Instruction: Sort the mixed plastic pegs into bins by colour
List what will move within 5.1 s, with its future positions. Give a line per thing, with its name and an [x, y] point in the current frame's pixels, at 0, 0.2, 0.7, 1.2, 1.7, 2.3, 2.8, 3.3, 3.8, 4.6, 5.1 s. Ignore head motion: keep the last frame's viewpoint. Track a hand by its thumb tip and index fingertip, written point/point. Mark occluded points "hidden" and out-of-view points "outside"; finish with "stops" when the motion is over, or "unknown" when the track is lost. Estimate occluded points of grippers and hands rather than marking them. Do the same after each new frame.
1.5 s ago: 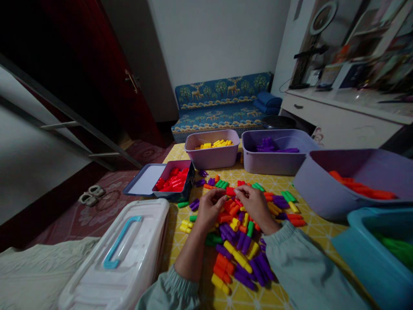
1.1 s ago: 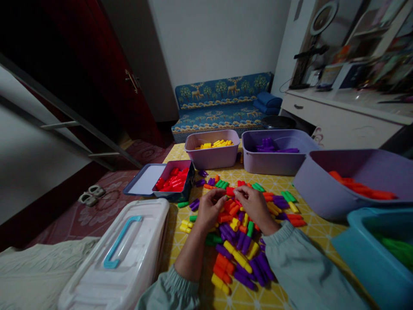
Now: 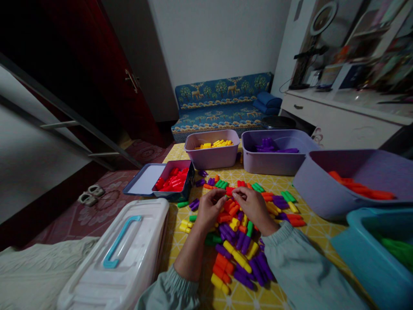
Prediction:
orange peg block: [232, 208] [232, 208] [232, 208] [232, 208] [232, 208] [232, 208] [232, 208] [230, 200] [228, 195] [232, 188] [235, 184]
left hand: [227, 198]/[227, 193] [227, 198]/[227, 193] [227, 198]/[227, 194] [227, 198]/[227, 194] [227, 198]/[227, 194] [227, 198]/[227, 194] [224, 195]/[224, 192] [220, 193]/[221, 190] [222, 194]/[222, 191] [220, 190]/[218, 188] [220, 190]/[219, 186]
right hand: [235, 194]/[233, 195] [235, 194]/[232, 195] [235, 194]/[231, 195] [234, 195]/[231, 195] [234, 195]/[231, 195] [235, 195]/[231, 196] [240, 204]/[233, 197] [230, 208]/[225, 193] [229, 196]/[231, 195] [232, 189]/[233, 187] [235, 185]/[235, 186]

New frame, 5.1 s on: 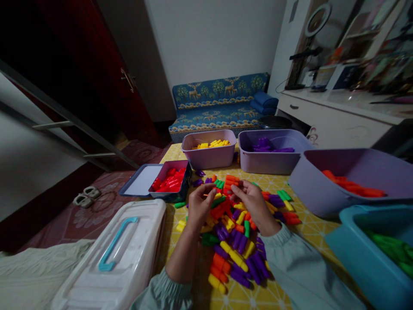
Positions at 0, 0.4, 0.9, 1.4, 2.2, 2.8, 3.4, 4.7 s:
orange peg block: [231, 183] [230, 183] [231, 182] [226, 185] [223, 186] [228, 184] [338, 156] hidden
orange peg pieces: hidden hidden [215, 187] [211, 197] [215, 192] [220, 188] [330, 159] hidden
left hand: [217, 190]/[216, 186] [223, 214]/[229, 202] [219, 190]/[216, 182] [200, 184]/[216, 179] [221, 191]/[216, 184] [224, 192]/[219, 185] [226, 193]/[220, 183] [227, 209]/[227, 192]
right hand: [231, 185]/[231, 186] [232, 185]/[233, 187] [233, 184]/[233, 186] [229, 186]/[231, 191] [228, 186]/[228, 191] [227, 187]/[230, 196] [331, 157]/[322, 162] [232, 199]/[226, 194]

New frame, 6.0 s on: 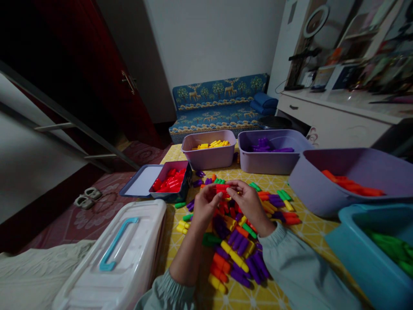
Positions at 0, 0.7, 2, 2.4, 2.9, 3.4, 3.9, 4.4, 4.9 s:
red peg block: [223, 189] [173, 176] hidden hidden hidden hidden hidden hidden hidden
bunch of orange pegs: hidden hidden [218, 190] [219, 192] [221, 195] [214, 198] [213, 191] [213, 195] [217, 197]
left hand: [225, 193]/[221, 187] [182, 181]/[164, 174] [222, 191]/[220, 191] [221, 191]/[221, 191] [222, 191]/[221, 188] [216, 191]/[213, 187] [215, 190]/[212, 186] [208, 187]/[211, 182] [219, 194]/[216, 183]
right hand: [228, 188]/[226, 185] [233, 183]/[230, 185] [224, 194]/[226, 190] [222, 195]/[221, 190] [220, 202]/[218, 191] [262, 183]/[263, 184] [240, 194]/[243, 189] [224, 199]/[221, 189] [225, 204]/[214, 190]

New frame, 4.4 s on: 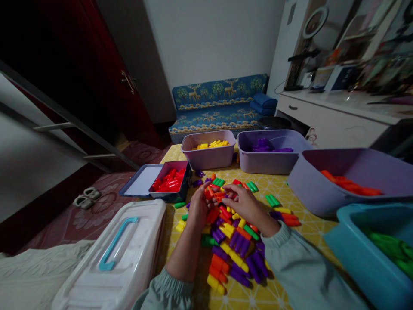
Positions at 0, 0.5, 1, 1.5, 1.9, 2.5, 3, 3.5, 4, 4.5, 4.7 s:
bunch of orange pegs: [213, 195] [216, 196] [222, 197] [225, 191] [233, 188] [232, 190] [226, 193] [221, 192] [216, 191] [217, 193] [218, 195]
small orange peg block: hidden hidden hidden hidden hidden [209, 215] [207, 190] [211, 191] [212, 191] [214, 192] [215, 195]
left hand: [208, 187]/[210, 182] [218, 194]/[216, 182] [220, 198]/[218, 186] [227, 196]/[224, 191] [224, 195]/[223, 195] [213, 221]/[208, 212] [217, 191]/[210, 186] [221, 195]/[215, 191] [193, 181]/[209, 177] [198, 180]/[212, 175] [207, 185]/[217, 177]
right hand: [223, 199]/[220, 189] [225, 204]/[213, 190] [232, 200]/[221, 192] [227, 186]/[224, 186] [233, 182]/[231, 187] [232, 183]/[231, 186] [226, 188]/[224, 186] [219, 196]/[219, 190] [224, 190]/[221, 188] [221, 196]/[221, 194] [220, 198]/[221, 195]

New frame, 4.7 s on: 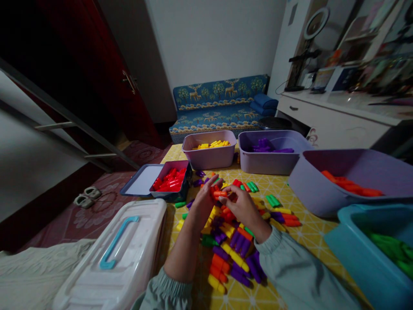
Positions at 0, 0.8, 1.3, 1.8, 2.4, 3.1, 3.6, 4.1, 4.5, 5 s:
bunch of orange pegs: [219, 195] [313, 155] hidden hidden hidden hidden hidden hidden hidden hidden
small orange peg block: [216, 195] [307, 154] hidden hidden hidden hidden hidden hidden hidden hidden
red peg block: hidden hidden hidden hidden [229, 200] [229, 201] [225, 192] [184, 176] hidden hidden
left hand: [208, 184]/[218, 176] [218, 188]/[219, 181] [215, 187]/[216, 182] [233, 222]/[231, 196] [221, 200]/[222, 195] [221, 206]/[223, 205] [230, 197]/[228, 190] [186, 179]/[185, 179] [195, 179]/[196, 175] [215, 207]/[220, 194]
right hand: [220, 197]/[221, 195] [313, 157]/[310, 156] [329, 156]/[304, 154] [243, 197]/[231, 184] [243, 198]/[237, 193] [230, 205]/[227, 197] [226, 188]/[225, 191] [227, 186]/[226, 185] [232, 186]/[230, 184] [243, 219]/[237, 211]

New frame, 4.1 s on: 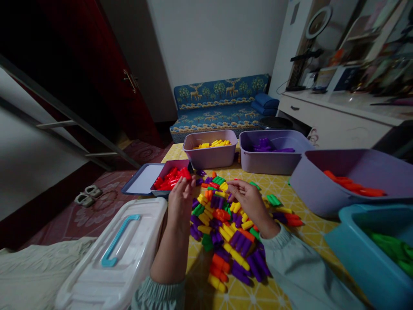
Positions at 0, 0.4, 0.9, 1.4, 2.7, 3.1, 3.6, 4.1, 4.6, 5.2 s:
bunch of purple pegs: hidden hidden [218, 202] [215, 200] [225, 192] [222, 189] [224, 186] [224, 191] [241, 178] hidden
left hand: [187, 178]/[186, 178] [196, 179]/[197, 174] [216, 206]/[221, 194] [216, 207]/[218, 195] [225, 195]/[219, 192] [227, 194]/[221, 184] [224, 191]/[220, 185] [225, 195]/[218, 181] [221, 197]/[218, 187] [221, 197]/[218, 188]
right hand: [229, 185]/[227, 185] [234, 185]/[232, 184] [244, 218]/[238, 211] [242, 240]/[236, 230] [231, 186]/[231, 184] [226, 189]/[229, 184] [228, 188]/[229, 185] [228, 191]/[229, 190] [243, 176]/[243, 172] [251, 161]/[252, 158]

